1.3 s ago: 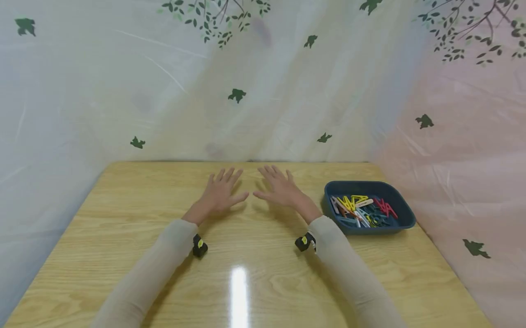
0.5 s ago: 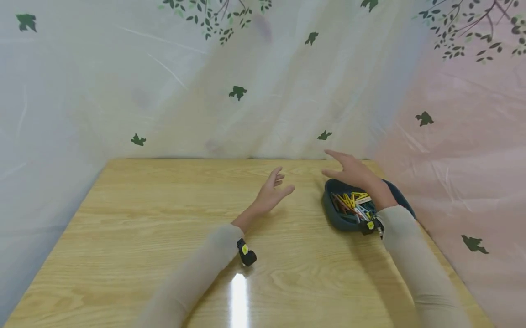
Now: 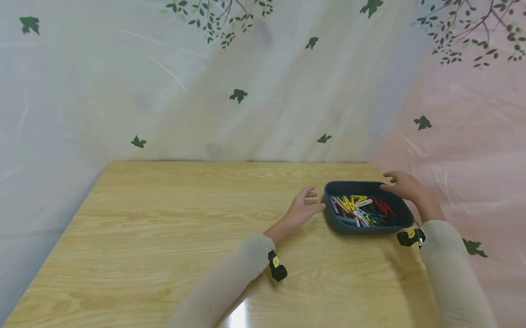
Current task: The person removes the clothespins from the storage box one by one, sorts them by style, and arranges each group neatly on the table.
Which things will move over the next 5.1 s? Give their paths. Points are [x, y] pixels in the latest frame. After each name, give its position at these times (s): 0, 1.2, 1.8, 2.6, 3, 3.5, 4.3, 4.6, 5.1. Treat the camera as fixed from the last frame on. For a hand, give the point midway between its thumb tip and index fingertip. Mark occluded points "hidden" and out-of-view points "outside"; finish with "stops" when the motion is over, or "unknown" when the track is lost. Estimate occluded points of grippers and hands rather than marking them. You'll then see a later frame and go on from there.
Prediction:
dark blue plastic storage box: [368, 207] [319, 195] [273, 188] [213, 184] [202, 188] stops
cream clothespin: [363, 203] [319, 192] [276, 184] [221, 181] [212, 185] stops
pale pink clothespin: [334, 205] [290, 194] [248, 186] [192, 184] [182, 187] stops
orange clothespin: hidden [297, 198] [254, 191] [198, 189] [188, 193] stops
left hand: [320, 194] [282, 187] [236, 179] [173, 175] [162, 179] stops
right hand: [382, 180] [349, 180] [308, 175] [254, 175] [243, 178] [243, 178] [230, 173] [220, 178] [217, 181]

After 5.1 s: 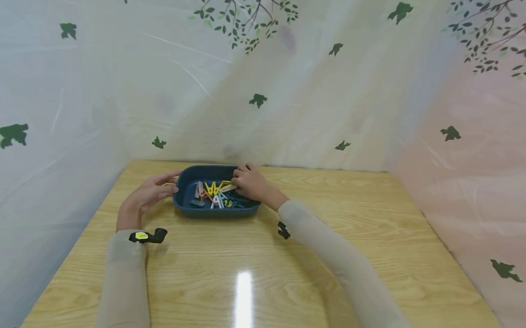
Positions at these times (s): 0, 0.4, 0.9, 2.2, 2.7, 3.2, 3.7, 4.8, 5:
cream clothespin: [228, 188] [229, 189] [228, 186] [237, 182] [255, 172] [295, 177] [296, 188] [283, 187] [283, 187]
right hand: [234, 185] [235, 184] [236, 182] [244, 176] [265, 167] [302, 175] [305, 186] [290, 189] [287, 185]

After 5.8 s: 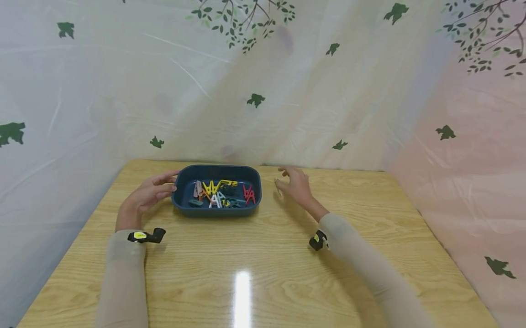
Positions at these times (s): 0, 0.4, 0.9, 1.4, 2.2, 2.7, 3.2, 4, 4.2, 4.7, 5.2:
pale pink clothespin: [197, 189] [197, 189] [197, 189] [197, 189] [197, 189] [198, 188] [198, 188] [200, 183] [204, 183] [231, 171] [278, 165]
right hand: [278, 175] [266, 170] [236, 169] [213, 179] [199, 191] [204, 192] [213, 191] [214, 184] [220, 183] [248, 176] [290, 173]

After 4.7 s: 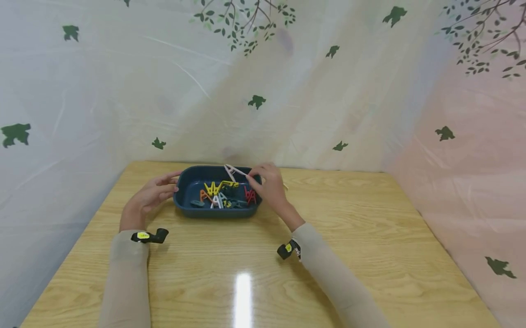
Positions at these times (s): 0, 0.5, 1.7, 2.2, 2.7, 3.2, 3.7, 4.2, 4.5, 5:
pale pink clothespin: [233, 172] [279, 166] [294, 184] [291, 185] stops
right hand: [249, 176] [291, 173] [305, 188] [301, 192] [296, 193] [293, 190] [293, 183] [286, 176] [264, 176] [224, 184]

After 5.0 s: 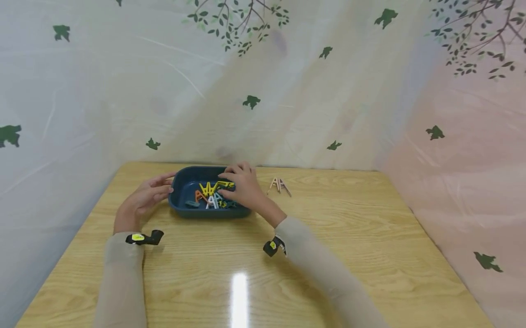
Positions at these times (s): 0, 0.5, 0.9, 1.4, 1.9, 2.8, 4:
orange clothespin: [200, 196] [200, 196] [200, 196] [200, 196] [197, 199] [198, 192] [237, 170]
right hand: [219, 184] [209, 196] [208, 201] [210, 204] [210, 203] [214, 190] [254, 174]

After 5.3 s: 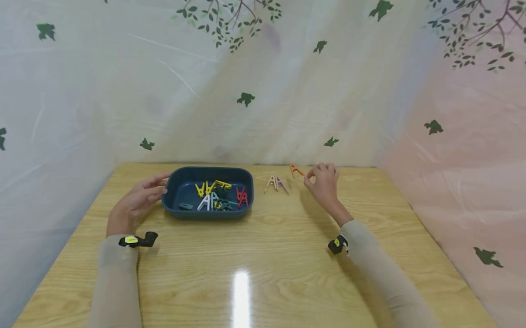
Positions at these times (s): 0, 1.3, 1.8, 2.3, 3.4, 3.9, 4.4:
orange clothespin: [296, 170] [291, 183] stops
right hand: [308, 178] [302, 191] [299, 194] [296, 192] [295, 190] [267, 176] [224, 192]

